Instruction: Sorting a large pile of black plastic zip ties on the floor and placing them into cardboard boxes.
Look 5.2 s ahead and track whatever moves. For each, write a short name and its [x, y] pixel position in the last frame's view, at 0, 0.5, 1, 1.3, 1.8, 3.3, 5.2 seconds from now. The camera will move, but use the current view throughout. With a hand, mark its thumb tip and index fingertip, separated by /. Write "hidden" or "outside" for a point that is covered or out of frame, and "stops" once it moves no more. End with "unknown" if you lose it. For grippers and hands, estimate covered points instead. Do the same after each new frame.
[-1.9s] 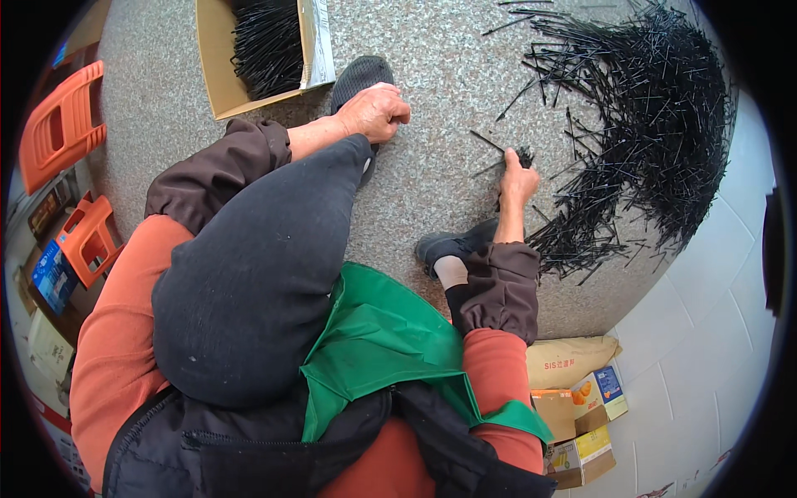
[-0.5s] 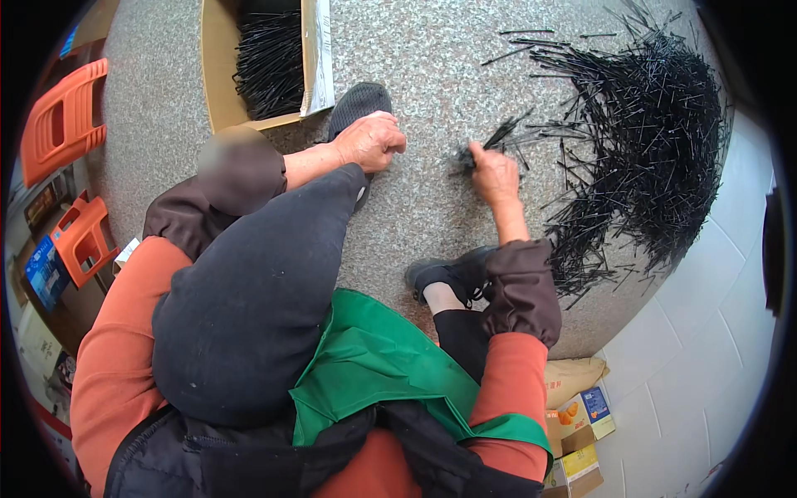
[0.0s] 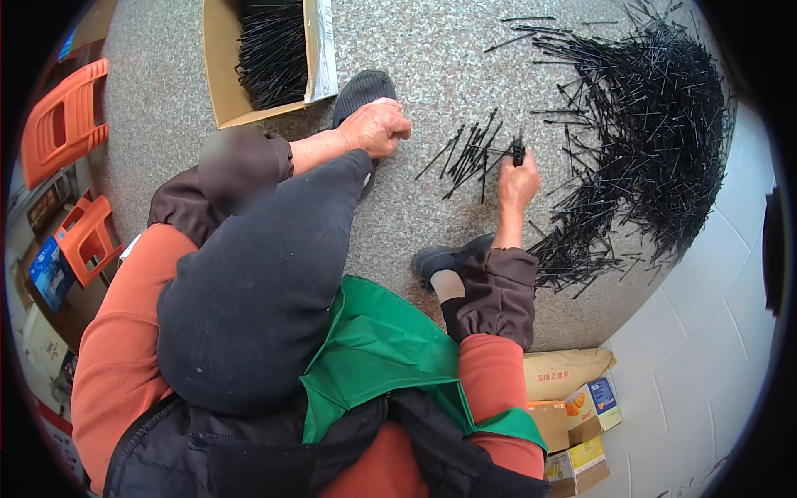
bundle of black zip ties: [516, 157] [524, 193] [530, 174] [526, 168] [520, 161] [486, 181] [472, 193]
right hand: [508, 155]/[516, 154] [511, 191]/[515, 195] [516, 171]/[523, 175] [514, 166]/[522, 172] [515, 161]/[521, 166] [471, 175]/[476, 178] [456, 188]/[464, 194]

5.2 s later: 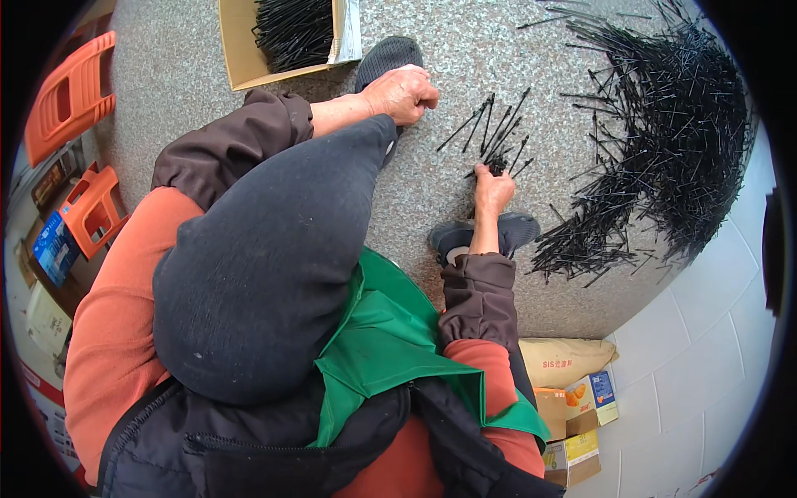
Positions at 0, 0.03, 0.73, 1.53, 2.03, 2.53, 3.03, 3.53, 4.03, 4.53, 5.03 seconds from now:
bundle of black zip ties: [494, 171] [497, 171] [537, 195] [528, 134] [506, 141] [476, 121] [478, 120] [441, 96] [443, 84] [432, 99] outside
left hand: [418, 105]/[426, 105] [419, 105]/[426, 104] [420, 105]/[427, 104] [419, 105]/[426, 105] [420, 106]/[427, 105] [422, 105]/[428, 105] [463, 101]/[469, 84] [452, 124]/[452, 129] [460, 103]/[457, 111] [452, 118]/[443, 118] outside
right hand: [478, 164]/[486, 171] [480, 165]/[486, 171] [523, 178]/[523, 185] [516, 124]/[524, 135] [486, 124]/[498, 137] [463, 125]/[482, 128] [472, 103]/[467, 109] [488, 104]/[477, 116] [451, 114]/[456, 121] [489, 71]/[471, 63] [520, 125]/[528, 114]

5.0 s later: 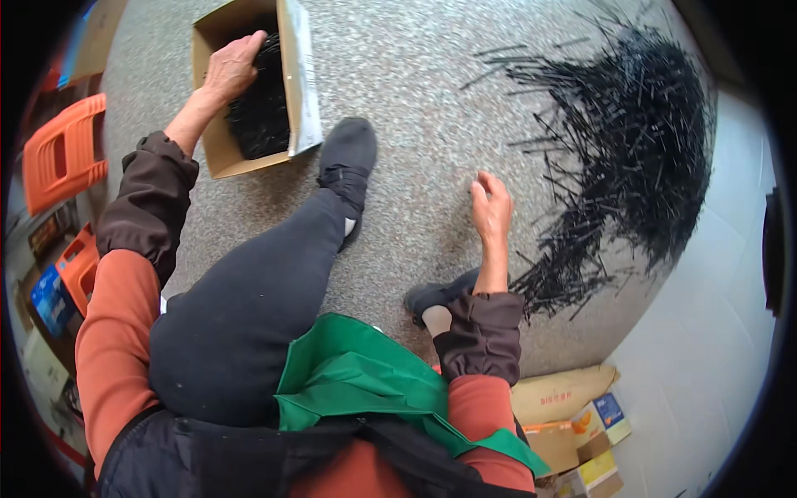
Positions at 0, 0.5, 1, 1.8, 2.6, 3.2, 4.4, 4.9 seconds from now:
bundle of black zip ties: hidden hidden [462, 173] [455, 176] [467, 192] [467, 176] [449, 184] [413, 188]
left hand: [248, 63]/[263, 39] [291, 78]/[288, 43] [378, 208]/[388, 199] [383, 190]/[385, 189] [385, 189]/[388, 189] [385, 189]/[389, 188] [373, 166]/[394, 148] [374, 167]/[393, 150]
right hand: [477, 185]/[484, 172] [548, 113]/[567, 97] [445, 184]/[456, 170] [454, 152]/[458, 159] [463, 187]/[462, 183] [472, 173]/[474, 173] [442, 185]/[452, 183] [411, 195]/[420, 194]

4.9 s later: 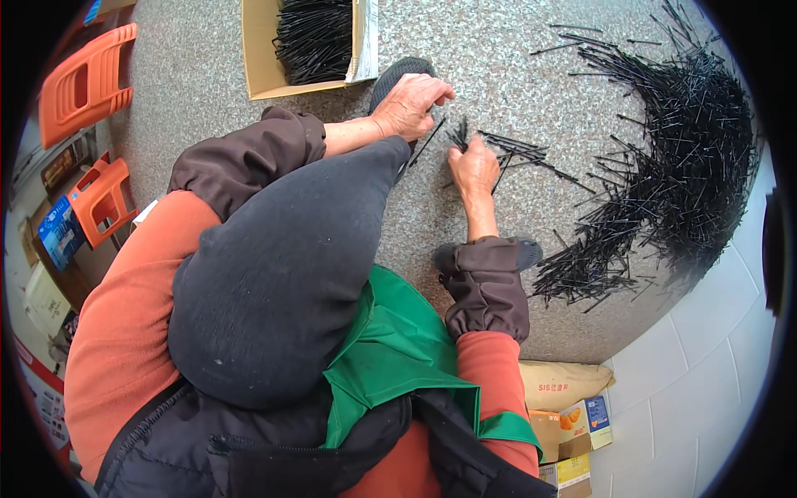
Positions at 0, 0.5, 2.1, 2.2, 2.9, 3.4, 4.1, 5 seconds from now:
bundle of black zip ties: [462, 141] [446, 156] [486, 176] [485, 174] [481, 177] [507, 165] [511, 145] [588, 204]
right hand: [458, 148]/[468, 149] [444, 166]/[441, 153] [480, 176]/[486, 181] [477, 175]/[484, 180] [478, 178]/[486, 171] [515, 163]/[514, 165] [512, 150]/[522, 144] [579, 198]/[577, 202]

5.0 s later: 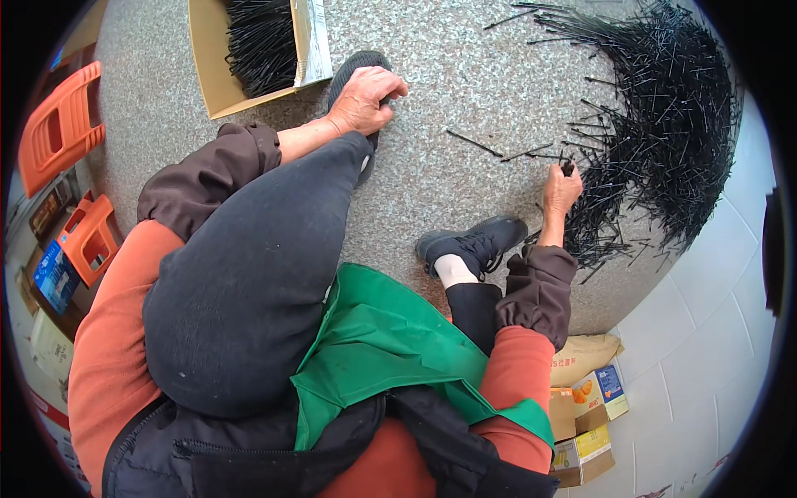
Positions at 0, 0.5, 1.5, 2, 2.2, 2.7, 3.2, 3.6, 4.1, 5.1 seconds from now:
bundle of black zip ties: [567, 171] [534, 169] [516, 161] [503, 147] [565, 149] [540, 138] [592, 190] [549, 160] [526, 147] [509, 138]
right hand: [556, 166]/[555, 170] [531, 174]/[542, 168] [505, 161]/[515, 164] [493, 143]/[496, 153] [559, 150]/[571, 145] [549, 138]/[547, 138] [595, 177]/[591, 176] [539, 155]/[537, 165] [508, 138]/[510, 144] [494, 136]/[503, 137]

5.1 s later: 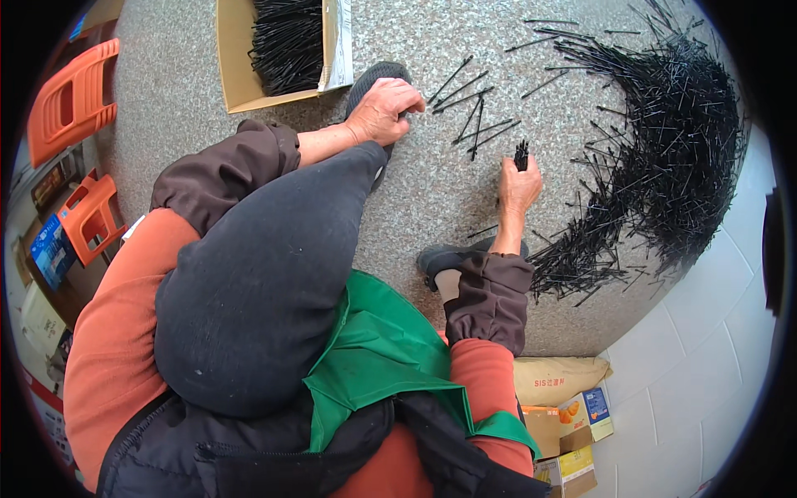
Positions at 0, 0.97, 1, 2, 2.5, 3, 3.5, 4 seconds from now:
bundle of black zip ties: [521, 162] [494, 158] [498, 152] [473, 121] [456, 82] [548, 94] [434, 108] [328, 30]
left hand: [401, 117]/[417, 109] [401, 117]/[415, 110] [401, 117]/[415, 109] [403, 118]/[420, 111] [400, 120]/[417, 112] [417, 117]/[429, 102] [436, 138]/[442, 144] [328, 73]/[319, 64]
right hand: [506, 159]/[515, 161] [491, 160]/[499, 153] [490, 155]/[500, 148] [463, 118]/[466, 110] [454, 79]/[468, 84] [538, 84]/[546, 92] [451, 92]/[445, 87] [524, 98]/[512, 89]

